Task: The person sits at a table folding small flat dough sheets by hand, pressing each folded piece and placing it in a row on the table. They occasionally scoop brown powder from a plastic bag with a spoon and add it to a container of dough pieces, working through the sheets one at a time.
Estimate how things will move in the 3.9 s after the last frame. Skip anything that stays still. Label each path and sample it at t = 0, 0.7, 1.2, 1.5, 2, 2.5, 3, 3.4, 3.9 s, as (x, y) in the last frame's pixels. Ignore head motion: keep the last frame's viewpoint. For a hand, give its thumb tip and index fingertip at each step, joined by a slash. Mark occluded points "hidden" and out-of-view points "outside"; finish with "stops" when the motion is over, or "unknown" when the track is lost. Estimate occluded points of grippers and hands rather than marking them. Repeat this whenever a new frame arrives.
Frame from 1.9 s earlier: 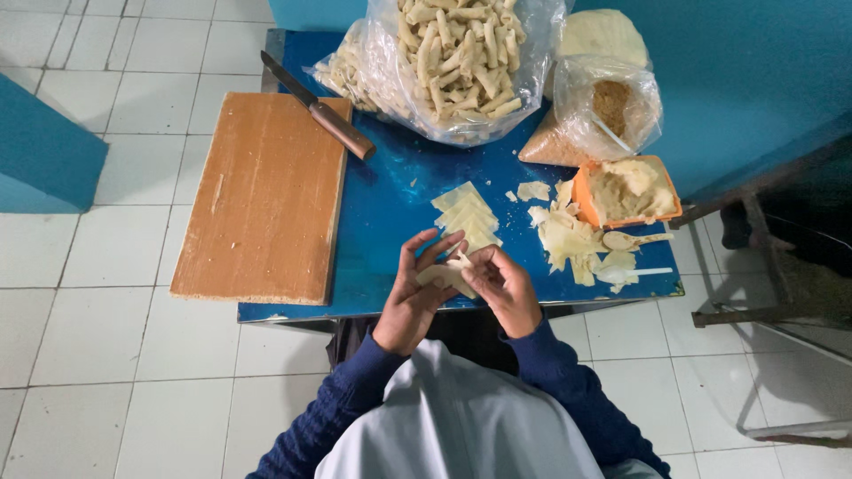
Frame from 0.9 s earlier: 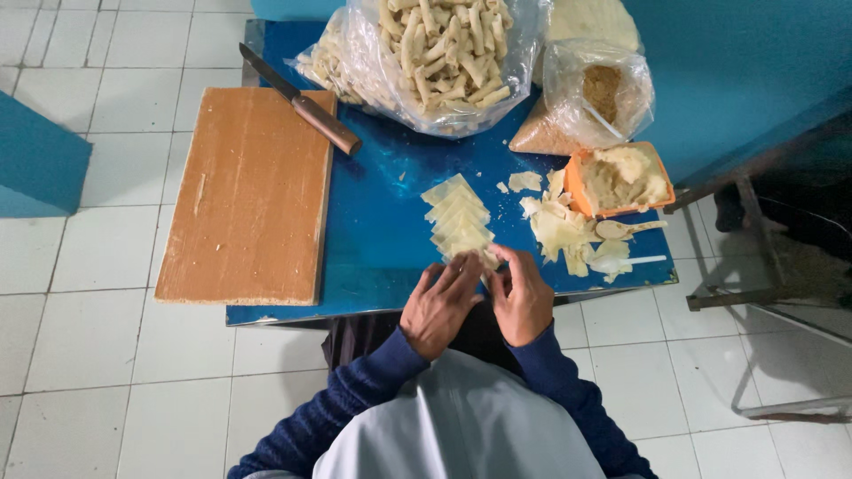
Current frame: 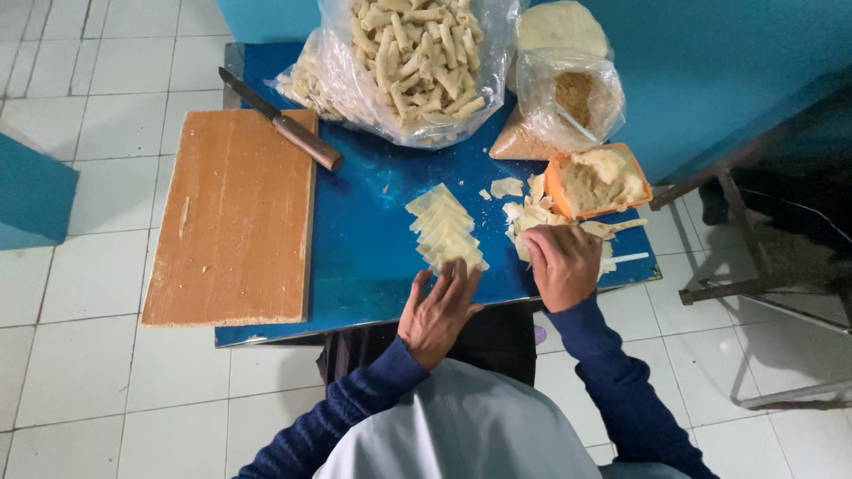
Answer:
left hand: (478, 307)/(476, 264) (475, 315)/(467, 267) (477, 314)/(468, 267) (478, 314)/(469, 264) (465, 304)/(449, 253) (468, 303)/(451, 253) (461, 283)/(453, 261) stops
right hand: (532, 239)/(527, 233) (606, 237)/(624, 191) (594, 224)/(612, 189) (594, 215)/(615, 193) (502, 267)/(463, 241) (512, 245)/(472, 232) (505, 233)/(454, 229) (502, 211)/(465, 191) (501, 204)/(451, 192)

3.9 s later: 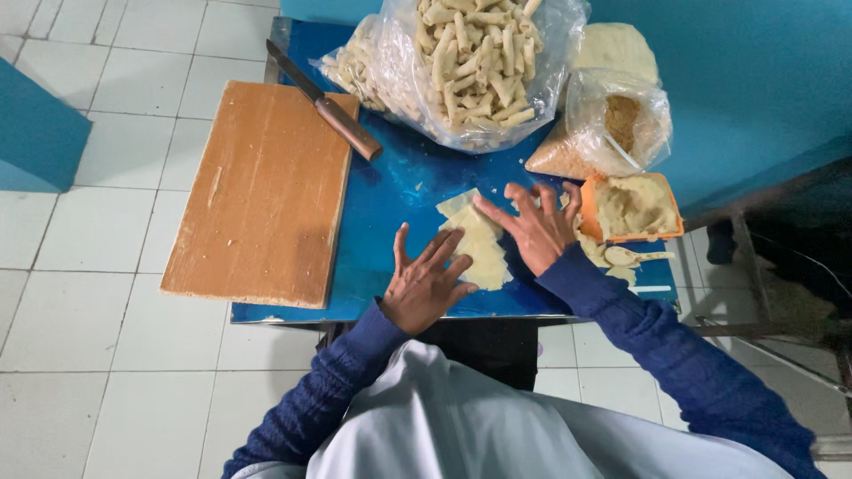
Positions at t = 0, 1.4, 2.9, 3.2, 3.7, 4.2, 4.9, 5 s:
white plastic spoon: (616, 148) (609, 143) (647, 144) (591, 204) (502, 270) (523, 261) (615, 147) (615, 147)
left hand: (474, 288)/(467, 264) (456, 254)/(452, 212) (453, 280)/(442, 268) (453, 281)/(446, 272) (452, 275)/(447, 270) (451, 274)/(443, 270) (449, 289)/(454, 266) (448, 288)/(452, 268)
right hand: (521, 216)/(474, 196) (620, 149)/(614, 144) (669, 157)/(666, 147) (623, 219)/(617, 211) (540, 282)/(531, 270) (570, 278)/(561, 265) (511, 280)/(514, 268) (504, 284)/(510, 275)

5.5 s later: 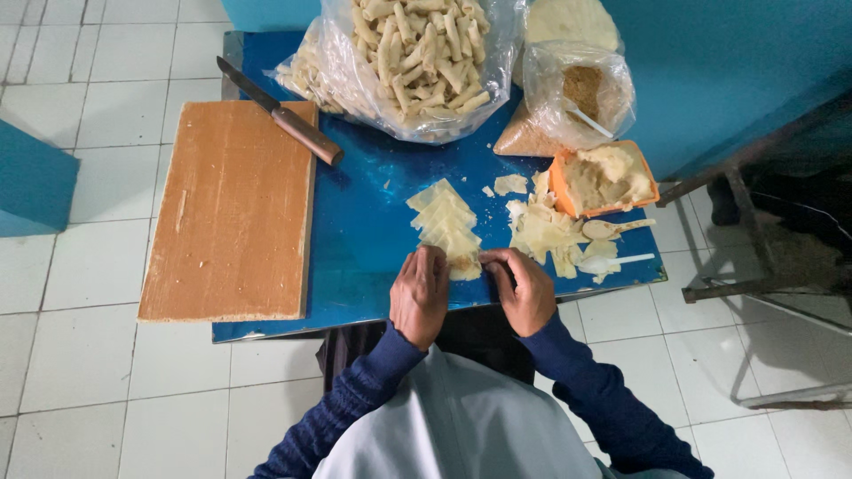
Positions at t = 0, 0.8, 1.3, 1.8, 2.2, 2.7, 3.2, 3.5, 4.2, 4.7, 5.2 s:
small pale dough sheet: (462, 265) (465, 266) (462, 268) (467, 266) (465, 259) (462, 264) (463, 259) (464, 254) (463, 253) (457, 228) (488, 201)
left hand: (443, 265)/(438, 259) (459, 290)/(458, 263) (458, 286)/(458, 263) (455, 272)/(457, 264) (453, 265)/(455, 260) (455, 271)/(457, 261) (454, 253)/(456, 254) (457, 250)/(455, 252) (456, 287)/(455, 257) (469, 292)/(462, 254) (474, 293)/(470, 255)
right hand: (493, 263)/(489, 256) (484, 263)/(481, 240) (484, 270)/(474, 251) (473, 275)/(473, 252) (474, 255)/(474, 250) (470, 263)/(470, 254) (470, 260)/(471, 253) (473, 253)/(473, 246) (488, 258)/(470, 233) (478, 234)/(454, 197) (494, 197)/(489, 145)

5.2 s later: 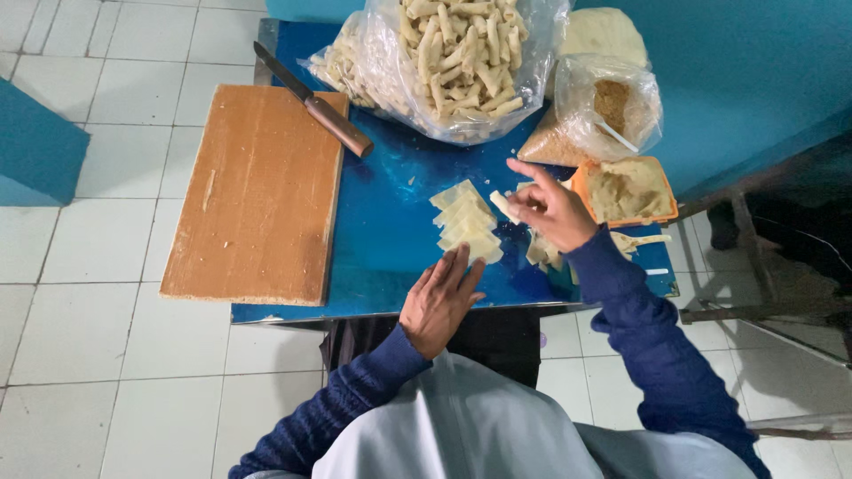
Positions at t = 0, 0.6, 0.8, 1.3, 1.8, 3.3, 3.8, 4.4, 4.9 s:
white plastic spoon: (612, 133) (606, 132) (608, 131) (615, 139) (623, 145) (632, 108) (612, 133) stops
left hand: (481, 297)/(480, 259) (477, 295)/(478, 260) (472, 293)/(475, 263) (451, 263)/(436, 246) (448, 257)/(446, 253) (456, 261)/(461, 241) (455, 256)/(460, 244) (464, 276)/(466, 248) (464, 271)/(464, 250)
right hand: (509, 203)/(508, 152) (615, 130)/(620, 129) (614, 135)/(619, 133) (624, 130)/(632, 129) (654, 163)/(643, 162) (651, 137)/(653, 128) (496, 263)/(503, 256) (493, 264)/(488, 246) (482, 250)/(484, 237)

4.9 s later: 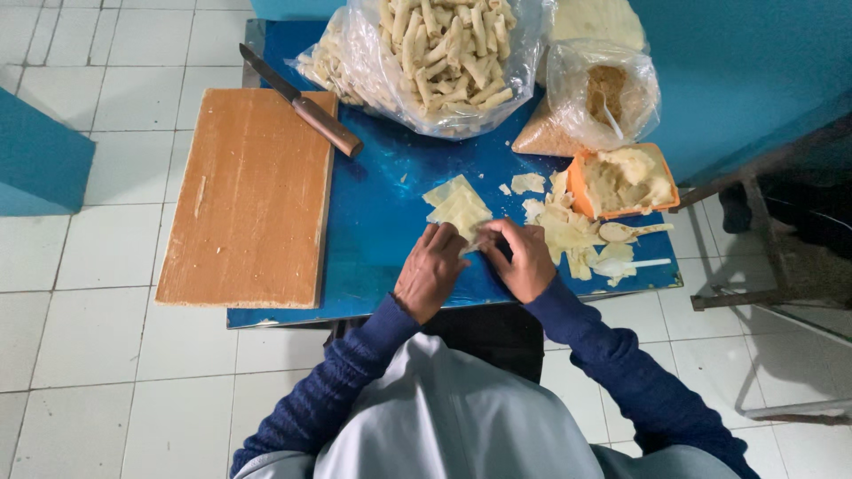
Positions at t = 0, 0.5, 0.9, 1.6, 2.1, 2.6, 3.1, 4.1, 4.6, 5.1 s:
white plastic spoon: (611, 118) (611, 118) (611, 118) (611, 118) (611, 118) (611, 118) (611, 118) (617, 128) (639, 119) (501, 224)
small pale dough sheet: (471, 242) (469, 243) (464, 247) (467, 248) (466, 245) (464, 219) (508, 65) hidden hidden hidden
left hand: (465, 265)/(464, 245) (456, 240)/(461, 235) (456, 255)/(461, 239) (458, 237)/(461, 235) (454, 254)/(455, 241) (467, 280)/(467, 245) (473, 278)/(477, 245) (454, 265)/(449, 239) (444, 246)/(437, 240) (439, 245)/(437, 231)
right hand: (483, 244)/(484, 231) (478, 243)/(478, 234) (475, 248)/(476, 238) (474, 241)/(476, 235) (488, 248)/(474, 229) (478, 225)/(460, 183) (500, 62)/(509, 12) (641, 122)/(642, 123) (679, 132)/(668, 124) (546, 226)/(541, 222)

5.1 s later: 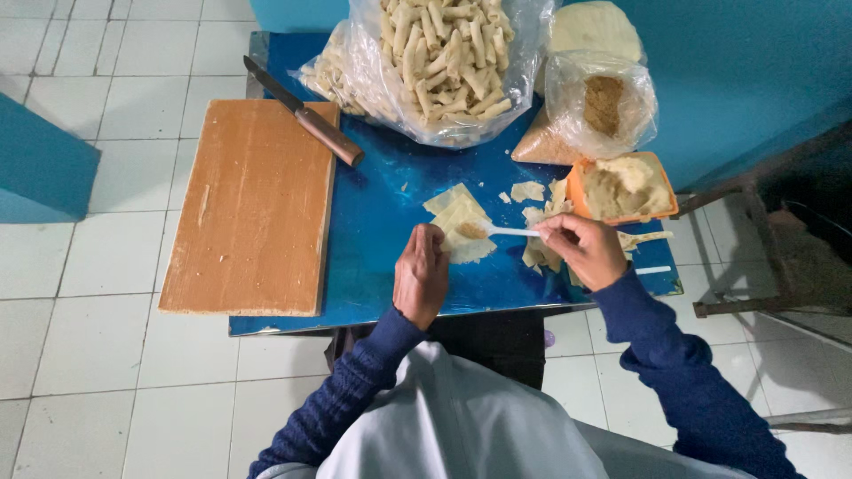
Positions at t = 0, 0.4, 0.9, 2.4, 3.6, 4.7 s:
white plastic spoon: (502, 232) (489, 245) (512, 236) (618, 138) stops
small pale dough sheet: (469, 245) (469, 245) (470, 247) (466, 251) (465, 257) (463, 264)
left hand: (440, 252)/(438, 239) (449, 252)/(450, 236) (454, 265)/(453, 237) (460, 272)/(461, 242) (457, 261)/(459, 256) (454, 272)/(458, 263)
right hand: (546, 233)/(541, 229) (538, 252)/(527, 243) (561, 244)/(560, 238) (485, 249)/(484, 241) (473, 261)/(472, 253) (477, 272)/(471, 258)

